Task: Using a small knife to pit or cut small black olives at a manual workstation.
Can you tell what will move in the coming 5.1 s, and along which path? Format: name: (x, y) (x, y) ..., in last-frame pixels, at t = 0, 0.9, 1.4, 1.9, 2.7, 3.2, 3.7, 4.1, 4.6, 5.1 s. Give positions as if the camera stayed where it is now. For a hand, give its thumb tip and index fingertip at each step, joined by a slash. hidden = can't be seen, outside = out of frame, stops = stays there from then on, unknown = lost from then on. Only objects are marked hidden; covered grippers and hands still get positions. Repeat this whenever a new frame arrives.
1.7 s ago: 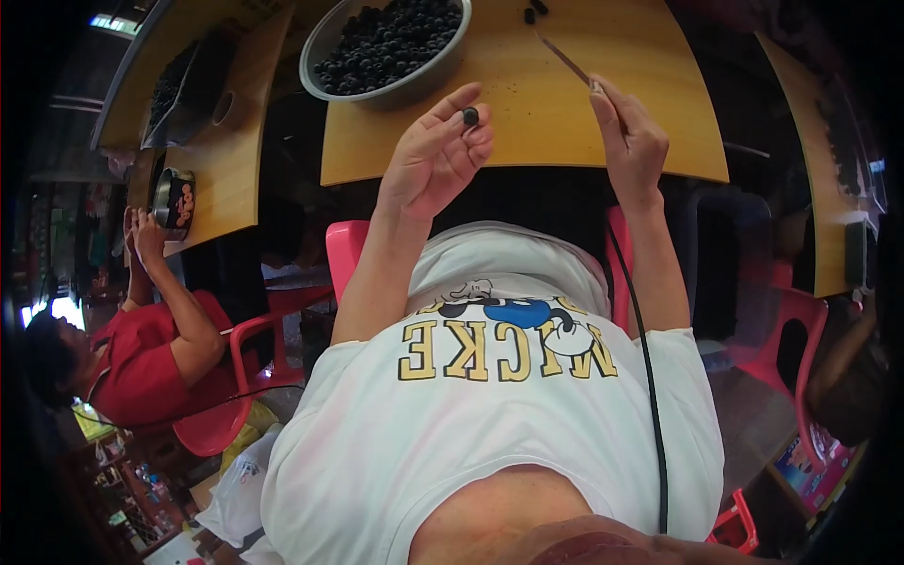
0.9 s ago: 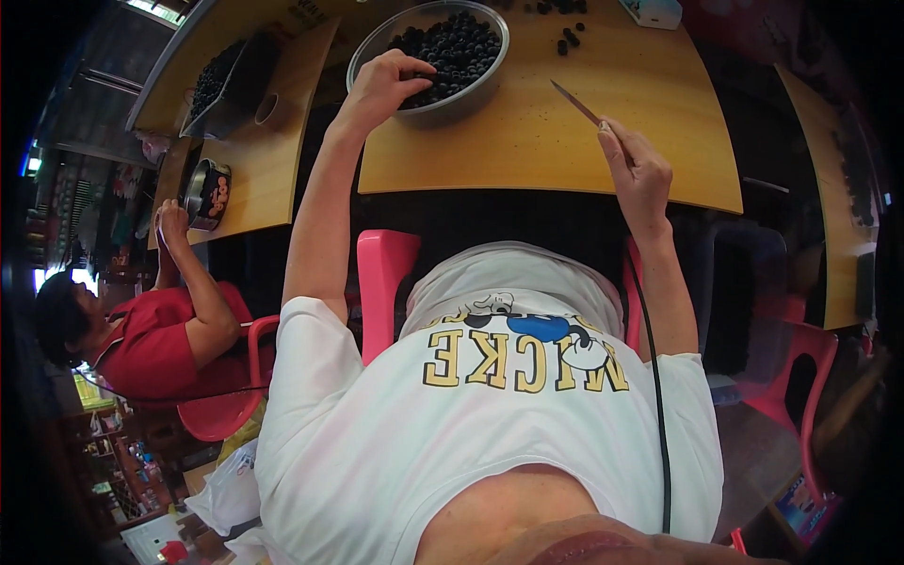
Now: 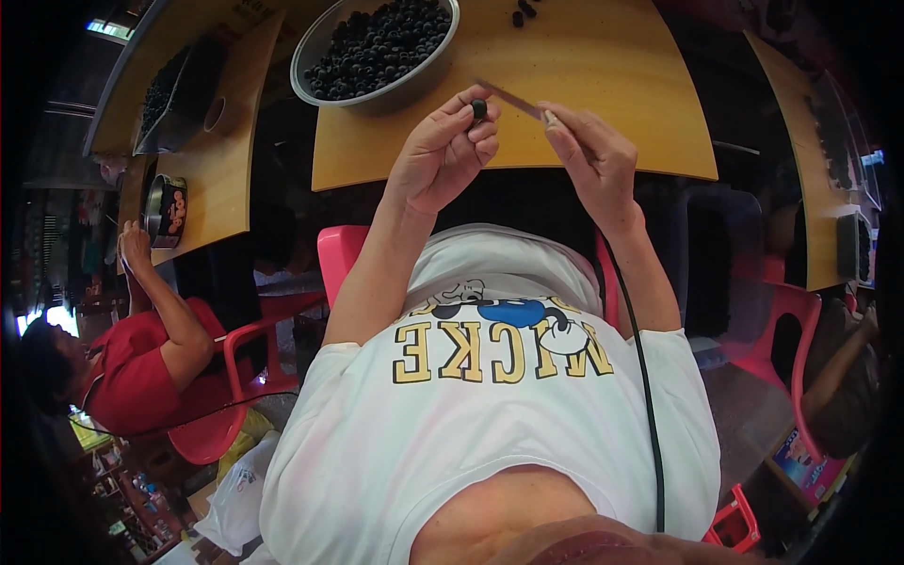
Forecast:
small paring knife: (534, 112) (503, 142) (566, 89) (541, 101) (499, 149) (500, 147) (582, 80) (572, 84) (568, 84) (550, 54)
black olive: (479, 109) (482, 124) (473, 129) (488, 129) (480, 131) (478, 133) (446, 125) hidden hidden hidden
left hand: (465, 108)/(488, 88) (455, 129)/(475, 110) (461, 132)/(470, 109) (470, 129)/(481, 114) (459, 132)/(476, 124) (456, 133)/(472, 126) (425, 117)/(447, 106) (321, 62)/(331, 55) (368, 69)/(350, 67) (348, 44)/(352, 53)
right hand: (550, 130)/(546, 108) (523, 157)/(525, 123) (568, 112)/(574, 91) (556, 117)/(551, 105) (516, 164)/(518, 127) (518, 161)/(520, 126) (593, 96)/(592, 87) (584, 98)/(585, 89) (580, 101)/(581, 91) (568, 68)/(542, 68)

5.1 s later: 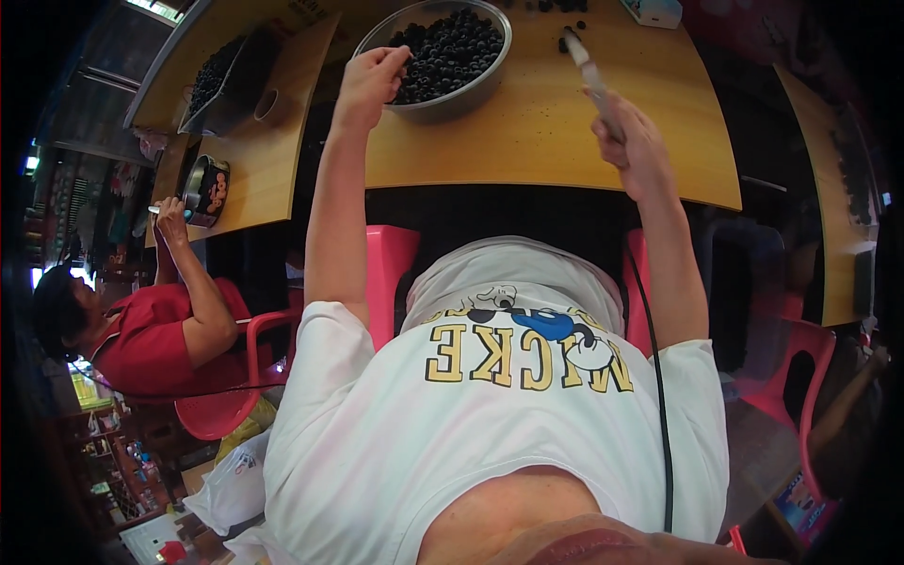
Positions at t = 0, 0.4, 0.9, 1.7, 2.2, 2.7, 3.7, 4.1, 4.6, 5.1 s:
small paring knife: (595, 82) (536, 54) (567, 119) (547, 147) (535, 163) (597, 113) (596, 119) (603, 116) (556, 156) (550, 163)
black olive: hidden (466, 119) (500, 143) (507, 151) (504, 146) (497, 153) hidden hidden hidden hidden
black olive: hidden hidden hidden hidden hidden hidden hidden (507, 70) (534, 129) (533, 142)
left hand: (408, 53)/(411, 62) (443, 109)/(467, 107) (484, 137)/(502, 132) (490, 147)/(500, 142) (488, 152)/(488, 146) (484, 140)/(504, 140) (453, 57)/(458, 44) (489, 71)/(506, 64) (516, 127)/(527, 121) (518, 137)/(532, 130)
right hand: (611, 96)/(587, 95) (554, 55)/(534, 68) (589, 140)/(570, 125) unknown

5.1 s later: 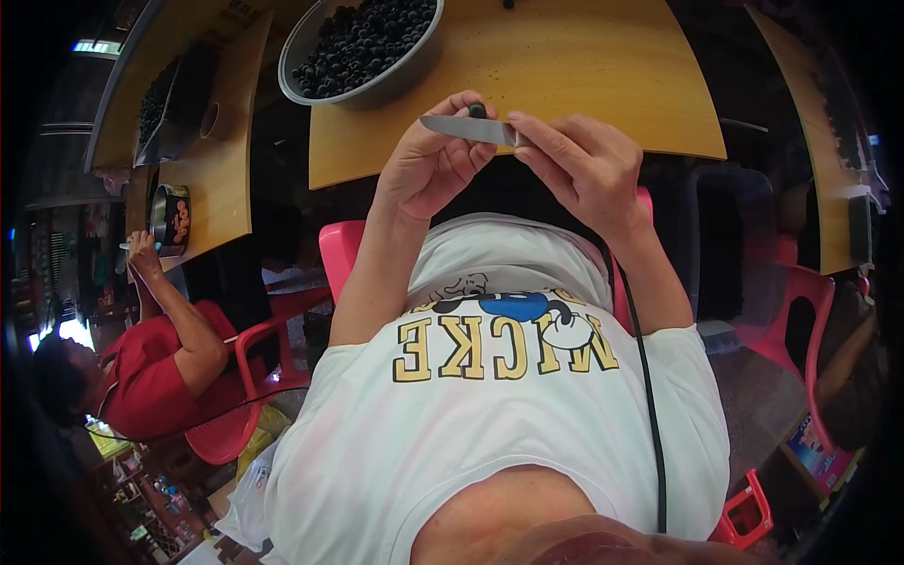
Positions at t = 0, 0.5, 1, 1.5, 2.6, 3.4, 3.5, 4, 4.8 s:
small paring knife: (497, 133) (498, 132) (571, 69) (559, 70) (499, 134) (574, 64) (552, 74) stops
black olive: (476, 112) (474, 115) (420, 94) hidden hidden hidden hidden hidden hidden
black olive: hidden hidden hidden hidden (479, 110) (471, 124) (470, 128) hidden hidden
left hand: (456, 110)/(474, 99) (453, 116)/(466, 99) (411, 71)/(423, 63) (394, 28)/(395, 13) (456, 106)/(474, 103) (458, 124)/(480, 108) (456, 116)/(480, 110) (331, 69)/(347, 62) (331, 49)/(342, 42)
right hand: (527, 148)/(520, 119) (531, 140)/(523, 112) (583, 89)/(582, 69) (577, 89)/(576, 72) (527, 152)/(521, 121) (578, 88)/(574, 65) (571, 92)/(566, 73) (572, 95)/(568, 74) (564, 94)/(561, 75)

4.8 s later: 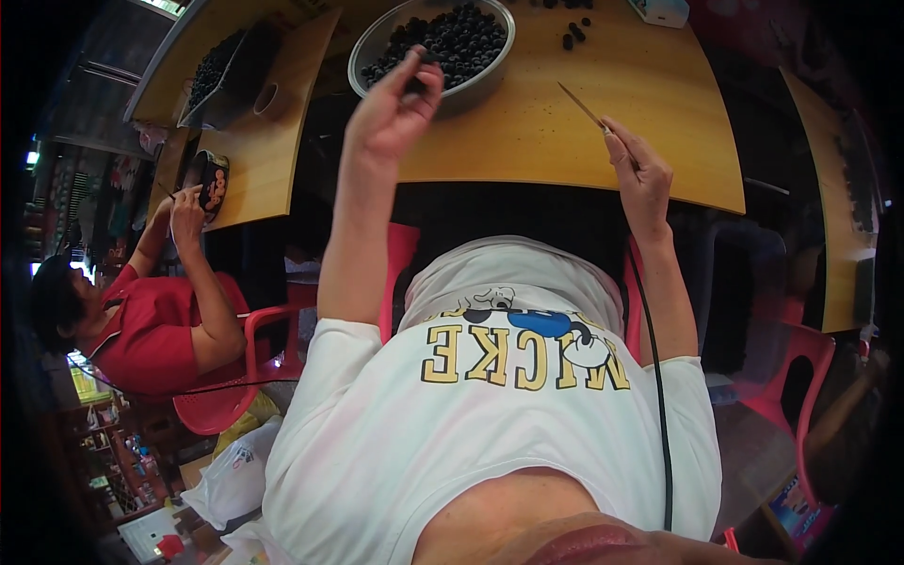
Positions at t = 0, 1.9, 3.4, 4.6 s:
small paring knife: (597, 120) hidden (650, 80) (542, 164)
black olive: (427, 59) hidden (493, 114) (528, 144)
left hand: (409, 57)/(419, 52) outside/(558, 7) (488, 128)/(493, 107) (505, 148)/(521, 132)
right hand: (610, 138)/(609, 120) (771, 157)/(753, 145) (668, 101)/(640, 87) (556, 181)/(558, 145)

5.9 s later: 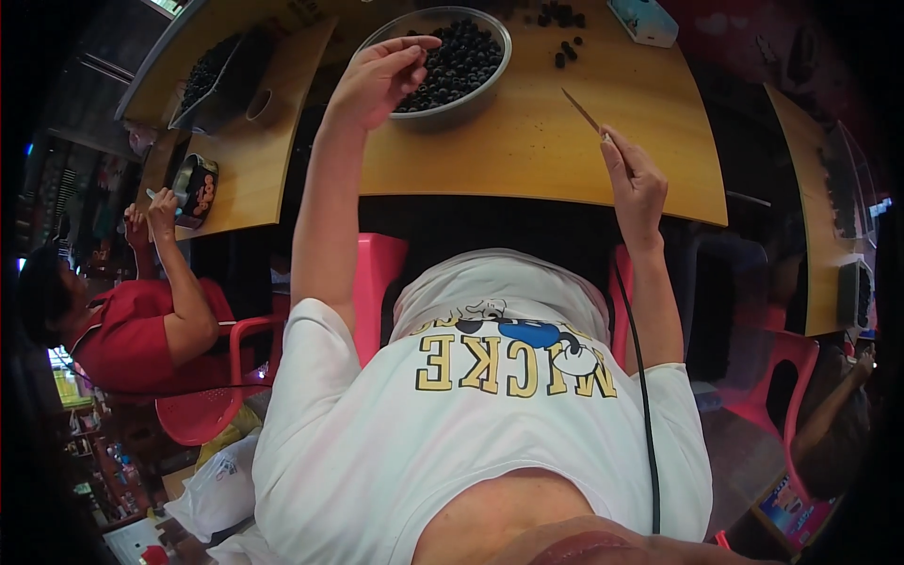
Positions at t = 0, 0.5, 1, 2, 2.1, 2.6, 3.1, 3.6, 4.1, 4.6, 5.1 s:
small paring knife: (596, 126) (592, 129) (586, 128) (543, 172) (545, 174) (614, 120) (629, 123) (542, 75) (623, 138) (631, 143) (586, 133)
black olive: hidden hidden (502, 104) (526, 152) (526, 154) (518, 156) (506, 164) (446, 115) hidden hidden hidden
left hand: (420, 54)/(437, 50) (437, 68)/(442, 61) (484, 104)/(503, 85) (509, 150)/(522, 142) (509, 154)/(522, 145) (507, 154)/(523, 146) (493, 155)/(506, 154) (433, 106)/(454, 95) outside (431, 78)/(423, 69) (461, 105)/(472, 97)
right hand: (607, 145)/(609, 134) (604, 147)/(605, 134) (599, 150)/(596, 134) (558, 189)/(565, 157) (559, 190)/(566, 157) (622, 139)/(624, 122) (638, 134)/(612, 125) (555, 79)/(536, 88) (634, 143)/(611, 140) (640, 152)/(615, 144) (603, 152)/(576, 139)

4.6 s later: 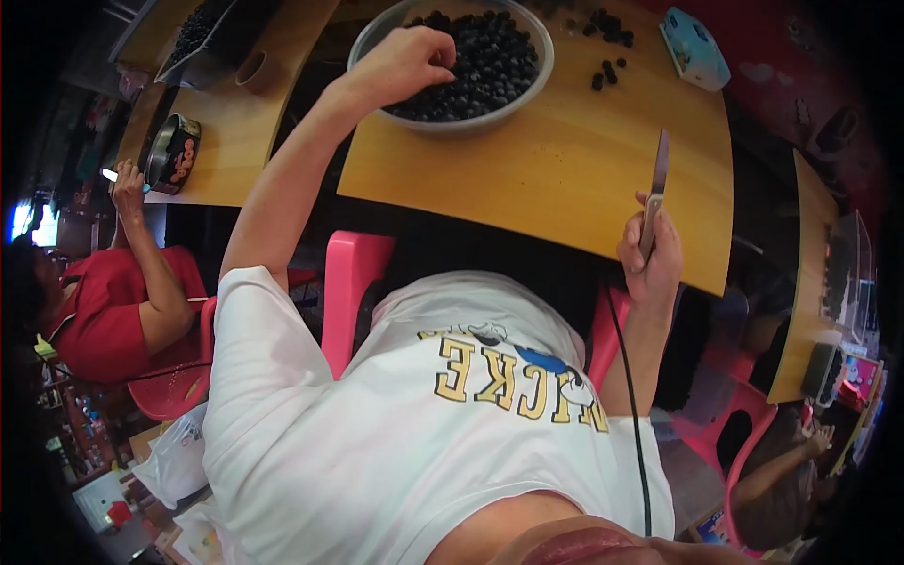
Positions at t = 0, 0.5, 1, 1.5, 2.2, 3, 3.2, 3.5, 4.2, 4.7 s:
small paring knife: (655, 198) (617, 191) (585, 215) (546, 240) (635, 185) (605, 191) (605, 190) (571, 227) (537, 244) (535, 242)
black olive: hidden (505, 132) (525, 194) (531, 210) (522, 215) (520, 199) (519, 202) (513, 203) (518, 216) (516, 215)
left hand: (450, 76)/(444, 63) (484, 127)/(498, 118) (507, 188)/(524, 177) (511, 203)/(528, 193) (510, 212)/(527, 202) (502, 190)/(519, 182) (508, 195)/(522, 184) (498, 205)/(513, 188) (498, 216)/(515, 201) (494, 212)/(507, 202)
right hand: (662, 211)/(638, 194) (630, 219)/(604, 194) (600, 241)/(590, 212) (557, 262)/(573, 231) (630, 210)/(639, 190) (614, 213)/(609, 193) (613, 214)/(610, 193) (582, 248)/(590, 217) (548, 263)/(561, 230) (546, 261)/(558, 229)

